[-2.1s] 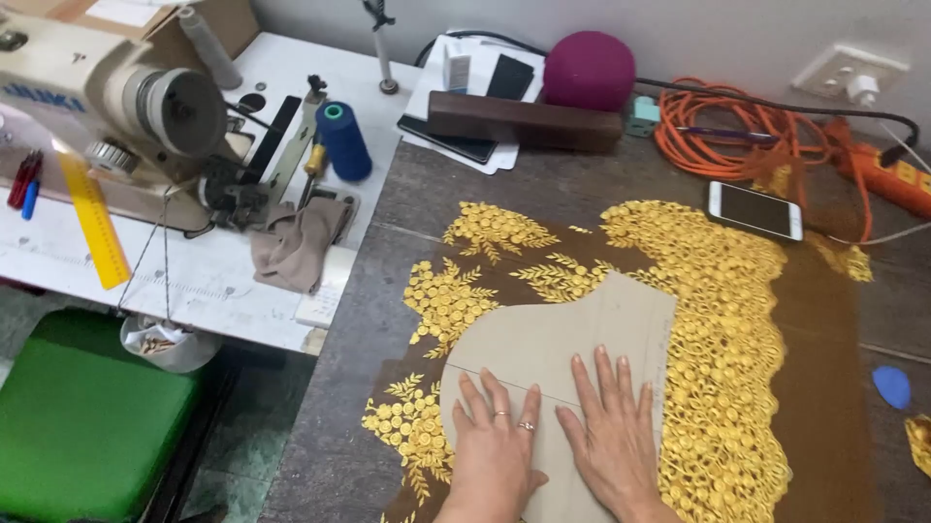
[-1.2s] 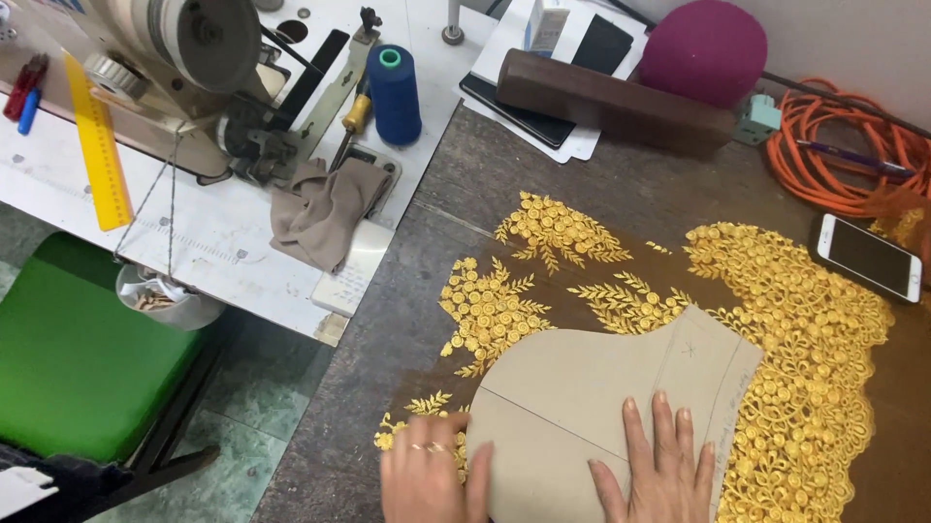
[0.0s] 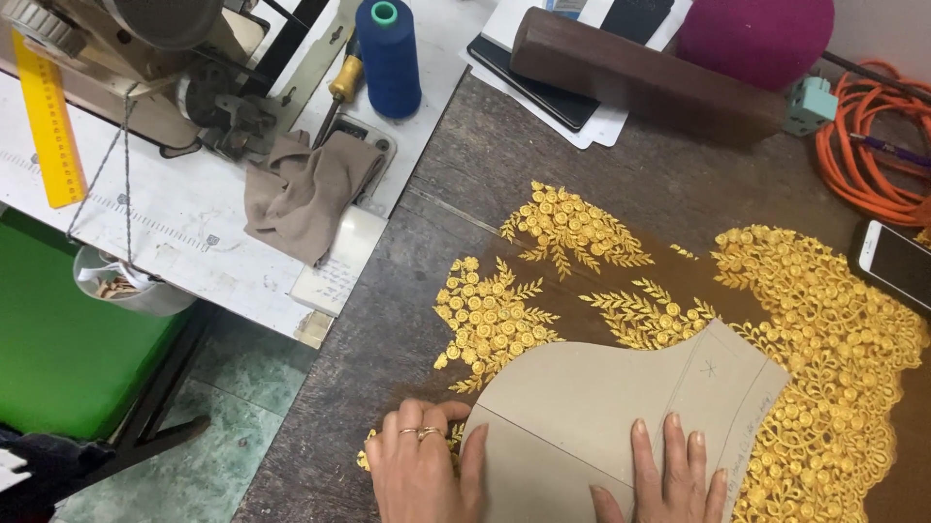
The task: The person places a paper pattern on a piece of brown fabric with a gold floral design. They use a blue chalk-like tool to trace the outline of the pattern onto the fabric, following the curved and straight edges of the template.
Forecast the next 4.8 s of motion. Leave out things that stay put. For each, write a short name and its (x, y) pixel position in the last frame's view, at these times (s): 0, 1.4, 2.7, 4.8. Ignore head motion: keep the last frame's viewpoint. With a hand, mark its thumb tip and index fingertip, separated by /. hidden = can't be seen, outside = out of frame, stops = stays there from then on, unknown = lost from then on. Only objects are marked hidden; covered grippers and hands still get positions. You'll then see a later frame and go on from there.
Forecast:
left hand: (484, 428)/(463, 414) (539, 502)/(539, 439) outside/(602, 469) (554, 477)/(589, 410)
right hand: (593, 481)/(641, 424) (594, 482)/(642, 425) (599, 512)/(644, 448) (709, 358)/(663, 265)

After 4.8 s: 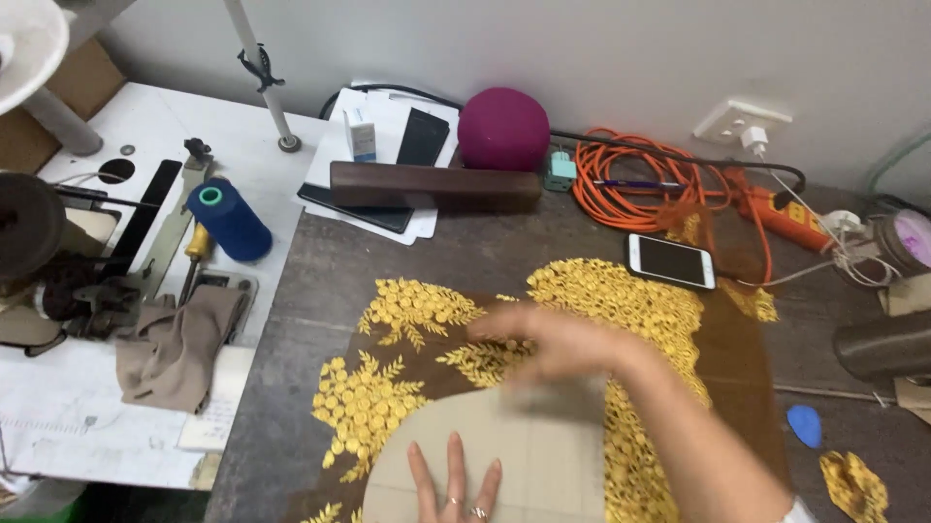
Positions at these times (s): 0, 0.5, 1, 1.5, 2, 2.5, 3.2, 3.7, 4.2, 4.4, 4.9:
long dark wooden block: (435, 187) (434, 184) (510, 236) outside outside stops
left hand: (435, 519)/(451, 452) (508, 494)/(496, 455) outside/(501, 463) outside/(511, 468) outside/(514, 470) outside/(504, 462) stops
right hand: (503, 382)/(463, 323) (443, 211)/(450, 178) (521, 330)/(556, 303) outside/(602, 520) outside/(599, 497) outside/(609, 512) outside/(611, 514) outside outside outside outside

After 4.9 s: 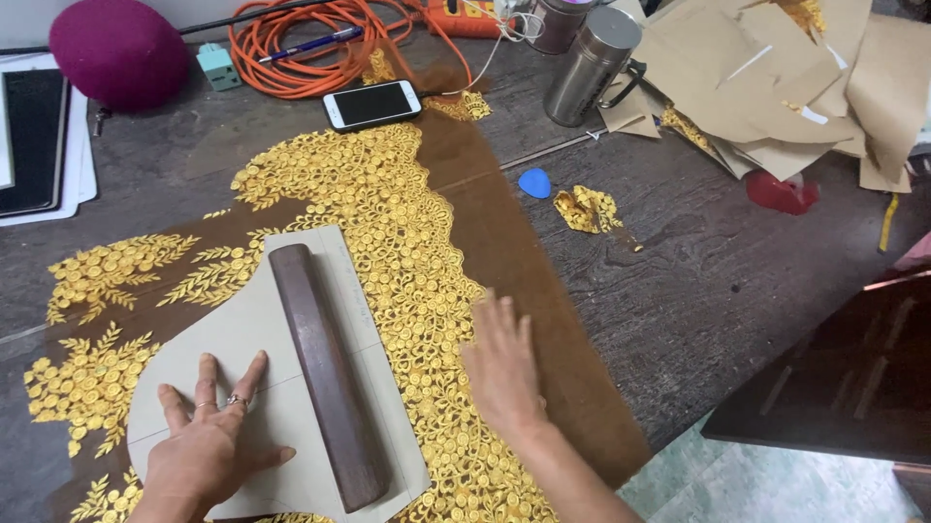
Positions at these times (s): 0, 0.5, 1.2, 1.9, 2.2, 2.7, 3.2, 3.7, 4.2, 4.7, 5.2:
blue tailor's chalk: (535, 183) (535, 183) (534, 181) (509, 169) (383, 225) (278, 317) (191, 382) (230, 376) (127, 379) (86, 437) (104, 449)
left hand: (289, 450)/(259, 354) (286, 450)/(256, 354) (285, 460)/(258, 356) (282, 457)/(246, 354) (278, 460)/(240, 356) (275, 465)/(226, 364) (278, 463)/(196, 389) (284, 462)/(197, 391) (277, 418)/(207, 386) (273, 423)/(223, 392) (275, 422)/(239, 401)
right hand: (462, 342)/(476, 299) (466, 348)/(481, 306) (533, 184)/(551, 160) (506, 168)/(519, 158) (389, 224)/(382, 210) (279, 313)/(271, 308) (200, 387)/(179, 380) (227, 379)/(222, 371) (113, 400)/(118, 389) (87, 439)/(84, 438) (103, 449)/(87, 453)

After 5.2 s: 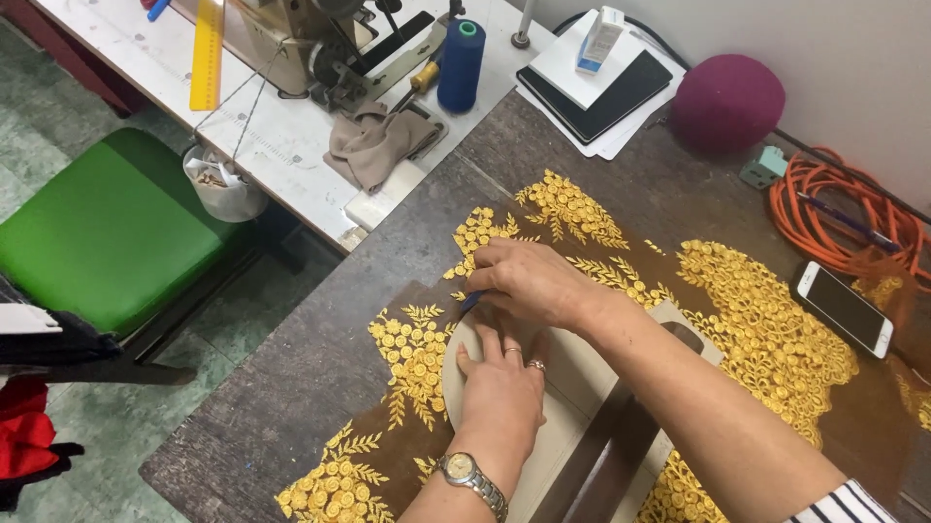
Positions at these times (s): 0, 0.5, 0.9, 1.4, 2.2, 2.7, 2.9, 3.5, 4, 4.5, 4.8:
blue tailor's chalk: (473, 301) (467, 305) (467, 306) (467, 308) (476, 298) (498, 284) (494, 290) (507, 281) (501, 286) (526, 276) (520, 278)
left hand: (538, 415)/(529, 365) (541, 420)/(533, 362) (539, 417)/(531, 367) (539, 418)/(530, 369) (539, 418)/(534, 360) (539, 422)/(544, 334) (540, 422)/(546, 333) (532, 428)/(546, 329) (524, 401)/(539, 349) (519, 375)/(546, 330) (517, 376)/(544, 335)
right hand: (479, 303)/(470, 293) (472, 309)/(474, 300) (470, 312)/(479, 304) (470, 309)/(481, 306) (486, 300)/(485, 294) (505, 290)/(501, 278) (501, 293)/(497, 282) (511, 287)/(509, 277) (510, 287)/(513, 286) (532, 282)/(539, 281) (527, 283)/(538, 282)

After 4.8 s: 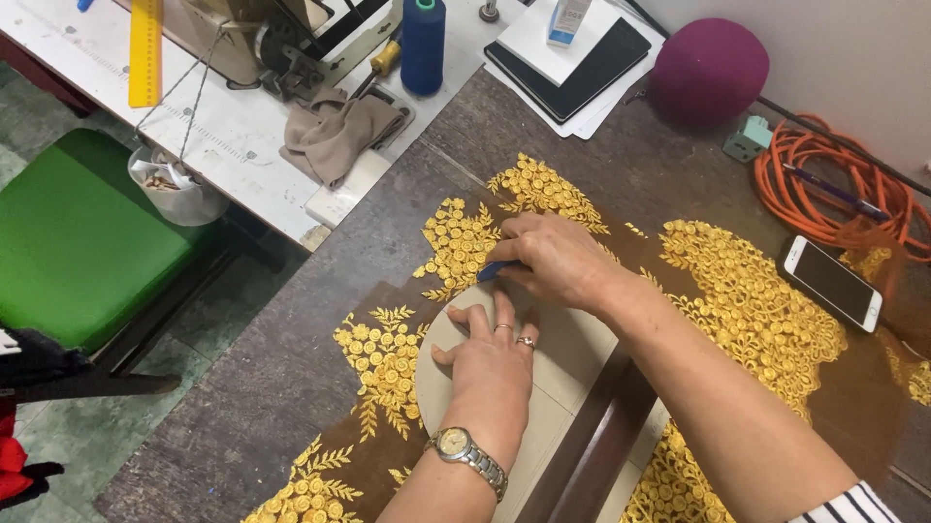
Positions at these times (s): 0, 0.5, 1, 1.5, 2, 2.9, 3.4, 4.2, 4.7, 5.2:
blue tailor's chalk: (495, 270) (528, 259) (529, 261) (519, 265) (515, 266) (523, 267) (535, 266) (560, 269) (548, 268) (580, 278)
left hand: (497, 371)/(524, 326) (513, 364)/(534, 311) (512, 424)/(529, 315) (502, 421)/(538, 317) (508, 379)/(539, 326) (498, 415)/(541, 321) (504, 417)/(543, 315) stops
right hand: (502, 275)/(513, 273) (530, 266)/(527, 256) (535, 268)/(529, 257) (523, 270)/(525, 264) (522, 271)/(528, 268) (529, 273)/(534, 270) (539, 274)/(547, 271) (568, 275)/(572, 275) (554, 275)/(559, 276) (589, 282)/(584, 281)

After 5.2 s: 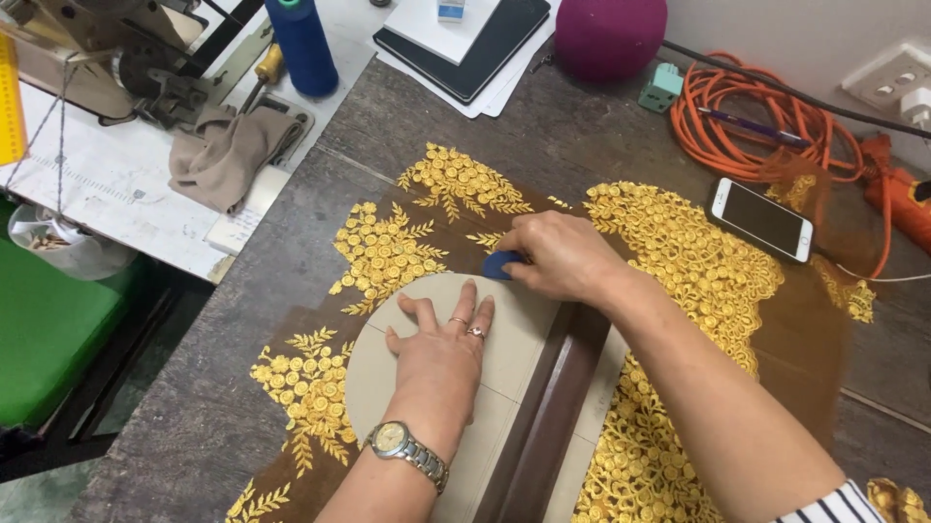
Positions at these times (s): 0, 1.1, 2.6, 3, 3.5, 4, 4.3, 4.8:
blue tailor's chalk: (500, 264) (519, 268) (549, 267) (545, 269) (573, 257) (561, 266) (568, 264) (575, 260)
left hand: (440, 421)/(480, 305) (467, 360)/(508, 304) (482, 420)/(528, 321) (506, 345)/(546, 301) (498, 343)/(545, 299) (503, 341)/(553, 301) (498, 341)/(551, 300) (502, 332)/(560, 296)
right hand: (509, 267)/(505, 267) (522, 275)/(518, 267) (551, 279)/(547, 268) (548, 280)/(544, 272) (579, 262)/(586, 265) (564, 279)/(563, 272) (580, 274)/(573, 267) (581, 271)/(574, 262)

